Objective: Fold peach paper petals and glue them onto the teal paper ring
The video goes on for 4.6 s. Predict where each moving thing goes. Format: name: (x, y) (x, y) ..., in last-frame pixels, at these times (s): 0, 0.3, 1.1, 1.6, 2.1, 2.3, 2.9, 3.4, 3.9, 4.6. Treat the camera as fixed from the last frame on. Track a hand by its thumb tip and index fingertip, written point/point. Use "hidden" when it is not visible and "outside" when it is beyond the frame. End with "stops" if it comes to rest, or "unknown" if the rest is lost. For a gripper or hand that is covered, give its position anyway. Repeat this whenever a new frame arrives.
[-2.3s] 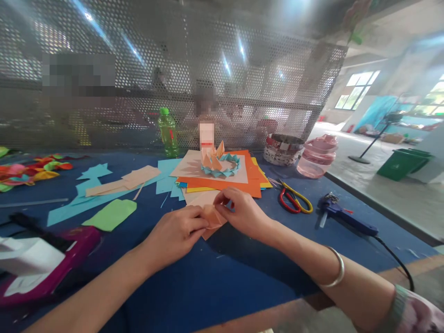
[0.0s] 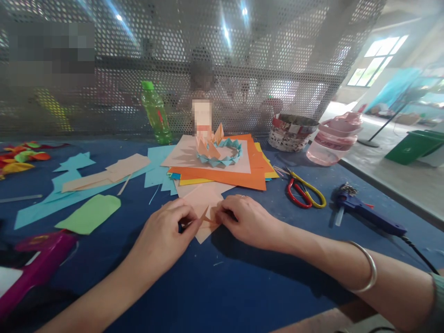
folded peach paper petal: (207, 218) (205, 218) (204, 217) (204, 217) (202, 217) (202, 216) (202, 216) (201, 216) (200, 212) (202, 189)
left hand: (199, 217)/(193, 229) (199, 217)/(192, 229) (203, 219)/(191, 228) (197, 219)/(185, 227) (191, 220)/(178, 222) (187, 221)/(179, 221) (202, 220)/(186, 218) (187, 221)/(176, 218) (187, 222)/(179, 218) (189, 196)/(191, 195)
right hand: (222, 214)/(222, 221) (216, 220)/(222, 222) (215, 223)/(221, 218) (218, 220)/(223, 218) (219, 220)/(222, 218) (219, 221)/(222, 218) (219, 221)/(222, 219) (221, 222)/(221, 219) (212, 208)/(211, 196) (206, 200)/(206, 183)

